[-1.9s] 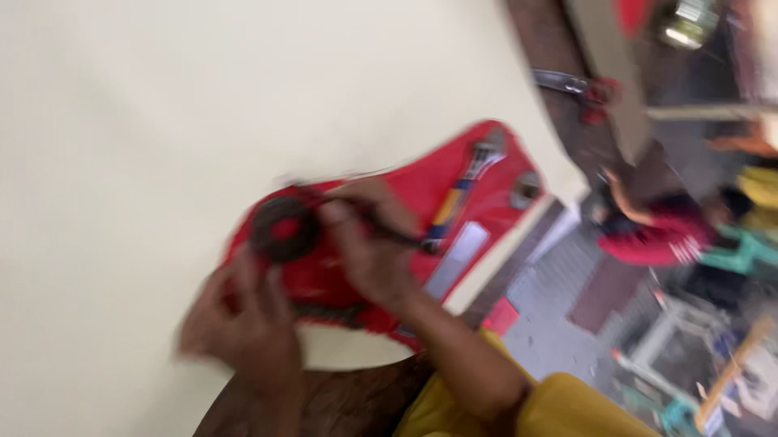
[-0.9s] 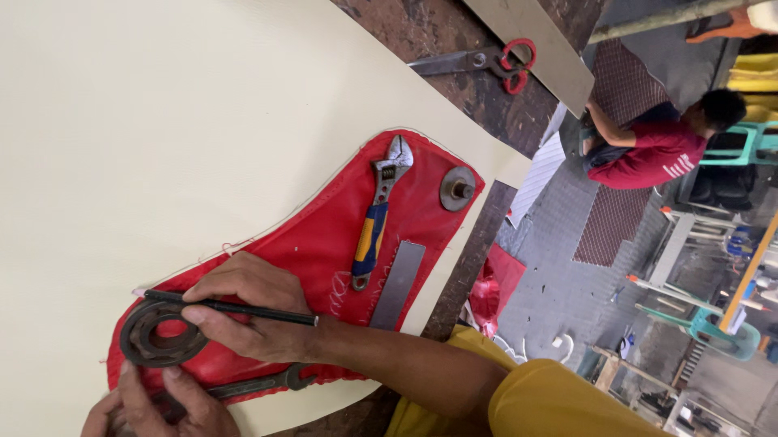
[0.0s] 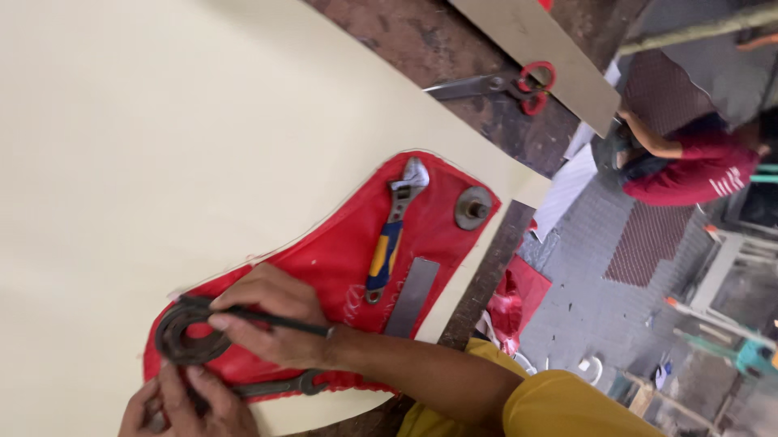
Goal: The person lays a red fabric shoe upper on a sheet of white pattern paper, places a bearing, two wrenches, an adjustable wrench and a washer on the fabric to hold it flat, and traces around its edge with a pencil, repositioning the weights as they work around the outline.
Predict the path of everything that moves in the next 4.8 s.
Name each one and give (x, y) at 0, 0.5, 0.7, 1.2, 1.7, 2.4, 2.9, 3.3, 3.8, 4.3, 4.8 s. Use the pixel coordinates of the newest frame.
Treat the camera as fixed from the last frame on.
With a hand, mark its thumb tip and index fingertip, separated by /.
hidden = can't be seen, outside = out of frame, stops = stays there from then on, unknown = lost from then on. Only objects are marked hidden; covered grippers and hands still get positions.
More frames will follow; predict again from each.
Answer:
black marking pencil: (252, 316) (275, 287) (258, 291) (258, 287) (233, 297) (198, 302) (186, 322) (178, 345) (166, 378) (169, 410) (178, 416)
left hand: (194, 371)/(170, 364) (206, 353)/(173, 348) (205, 352)/(172, 347) (214, 349)/(183, 343) (215, 345)/(178, 340) (211, 343)/(170, 340) (201, 348)/(165, 345) (200, 350)/(172, 350) (208, 375)/(181, 379) (213, 388)/(192, 392) (225, 387)/(202, 389)
right hand: (221, 323)/(224, 303) (228, 288)/(231, 282) (209, 289)/(215, 287) (210, 284)/(215, 282) (184, 297)/(192, 297) (150, 306)/(163, 308) (144, 326)/(156, 329) (141, 346)/(146, 350) (133, 375)/(129, 379) (139, 406)/(136, 409) (153, 413)/(149, 415)

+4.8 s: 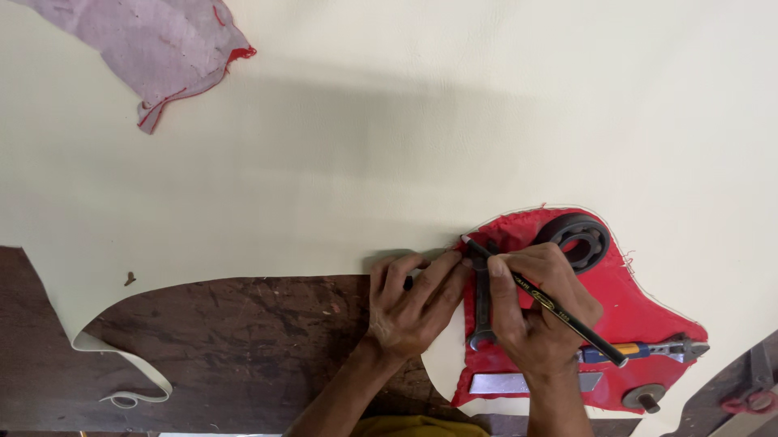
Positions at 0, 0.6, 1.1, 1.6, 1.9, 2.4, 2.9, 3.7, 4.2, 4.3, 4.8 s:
black marking pencil: (545, 300) (540, 303) (627, 300) (584, 274) (560, 273) (560, 261) (594, 249) (563, 160) (539, 176) stops
left hand: (462, 278)/(464, 262) (463, 274)/(456, 258) (474, 275)/(469, 243) (460, 272)/(468, 248) (472, 281)/(468, 248) (478, 307)/(478, 279) (483, 309)/(481, 284) (478, 256)/(469, 250) (485, 262)/(473, 248) stops
right hand: (494, 255)/(507, 259) (495, 263)/(501, 268) (575, 268)/(587, 267) (528, 257)/(536, 253) (505, 260)/(510, 251) (506, 247)/(510, 239) (540, 232)/(543, 232) (510, 212)/(508, 200) (489, 225)/(489, 216) stops

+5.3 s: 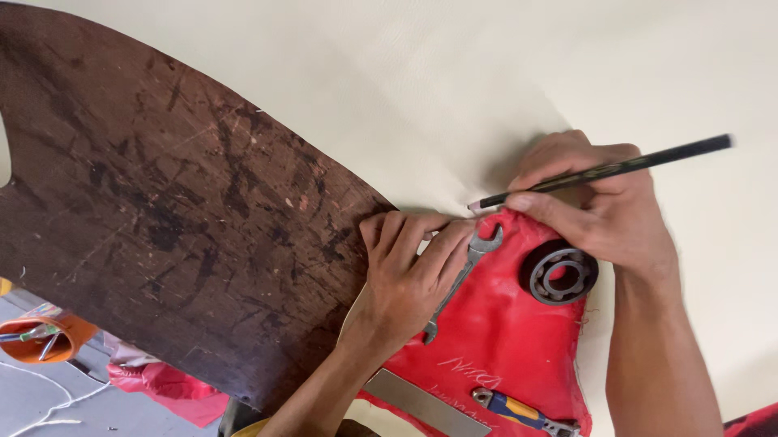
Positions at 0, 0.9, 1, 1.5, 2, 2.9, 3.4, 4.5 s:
black marking pencil: (601, 172) (543, 285) (546, 283) (540, 285) (543, 295) (530, 311) (527, 315) (511, 343)
left hand: (466, 241)/(466, 223) (472, 267)/(470, 228) (473, 273)/(469, 232) (469, 276)/(457, 243) (457, 289)/(449, 257) (420, 308)/(426, 286) (427, 315)/(430, 283) (418, 319)/(425, 298)
right hand: (512, 202)/(522, 191) (496, 243)/(513, 236) (499, 241)/(513, 233) (498, 241)/(510, 237) (496, 251)/(506, 250) (494, 264)/(501, 262) (492, 272)/(497, 272) (473, 295)/(484, 299)

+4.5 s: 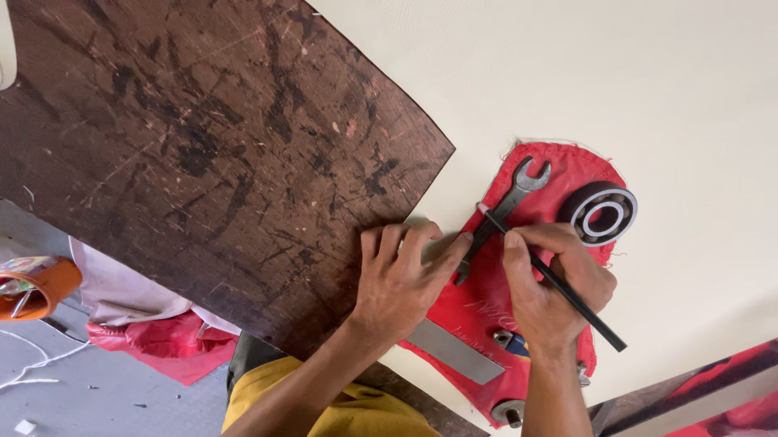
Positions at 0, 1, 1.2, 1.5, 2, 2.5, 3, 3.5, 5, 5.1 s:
black marking pencil: (552, 277) (519, 311) (515, 314) (509, 320) (497, 330) (482, 345) (472, 355) (468, 363) (437, 363) (438, 362)
left hand: (452, 259)/(464, 236) (415, 291)/(417, 277) (422, 296)/(412, 287) (423, 288)/(411, 291) (420, 297)/(407, 292) (420, 301)/(405, 295) (417, 310)/(402, 298) (389, 328)/(376, 318) (392, 332)/(383, 326) (393, 328)/(382, 321)
right hand: (515, 232)/(526, 236) (482, 270)/(491, 271) (479, 274)/(487, 272) (475, 275)/(485, 276) (462, 287)/(471, 289) (449, 303)/(455, 303) (441, 313)/(449, 314) (437, 320)/(449, 322) (421, 327)/(429, 330) (420, 326)/(430, 330)

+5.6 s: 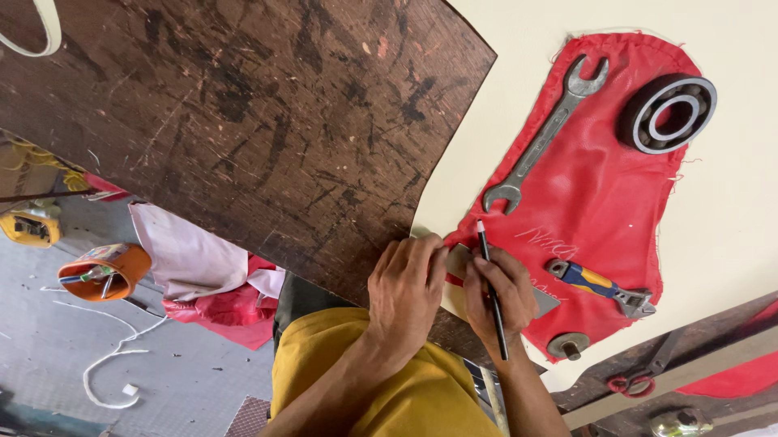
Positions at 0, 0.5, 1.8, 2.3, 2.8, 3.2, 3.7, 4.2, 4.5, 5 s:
black marking pencil: (492, 290) (511, 289) (506, 293) (506, 295) (497, 304) (493, 305) (471, 316) (463, 328) (602, 350) (459, 373)
left hand: (445, 251)/(439, 241) (440, 262)/(462, 229) (446, 297)/(445, 251) (449, 308)/(447, 267) (454, 328)/(451, 290) (454, 330)/(448, 299) (450, 334)/(444, 286) (451, 331)/(450, 290) (415, 303)/(423, 277) (457, 290)/(484, 290)
right hand: (474, 260)/(483, 259) (491, 262)/(496, 254) (477, 259)/(485, 248) (478, 259)/(484, 249) (468, 268)/(473, 258) (467, 267)/(472, 259) (443, 283)/(444, 274) (430, 302)/(433, 291) (566, 307)/(570, 305) (453, 344)/(460, 338)

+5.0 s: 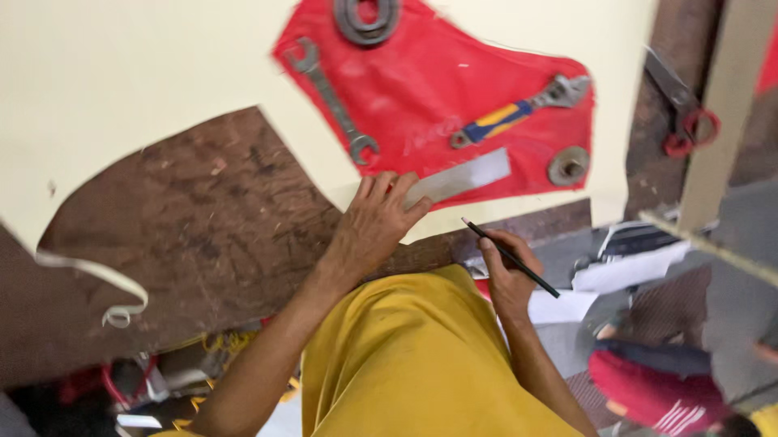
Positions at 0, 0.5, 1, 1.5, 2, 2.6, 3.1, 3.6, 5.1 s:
black marking pencil: (511, 257) (561, 254) (574, 244) (572, 246) (563, 245) (560, 248) (550, 246) (558, 247) (537, 253)
left hand: (409, 214)/(424, 196) (529, 192)/(554, 184) (534, 190)/(563, 178) (529, 188)/(561, 180) (529, 190)/(561, 179) (536, 193)/(562, 179) (531, 193)/(559, 181) stops
right hand: (485, 242)/(489, 233) (560, 240)/(565, 231) (573, 231)/(581, 223) (571, 231)/(578, 223) (560, 232)/(568, 224) (556, 234)/(563, 226) (545, 234)/(552, 225) (555, 235)/(561, 226) (532, 238)/(538, 229)

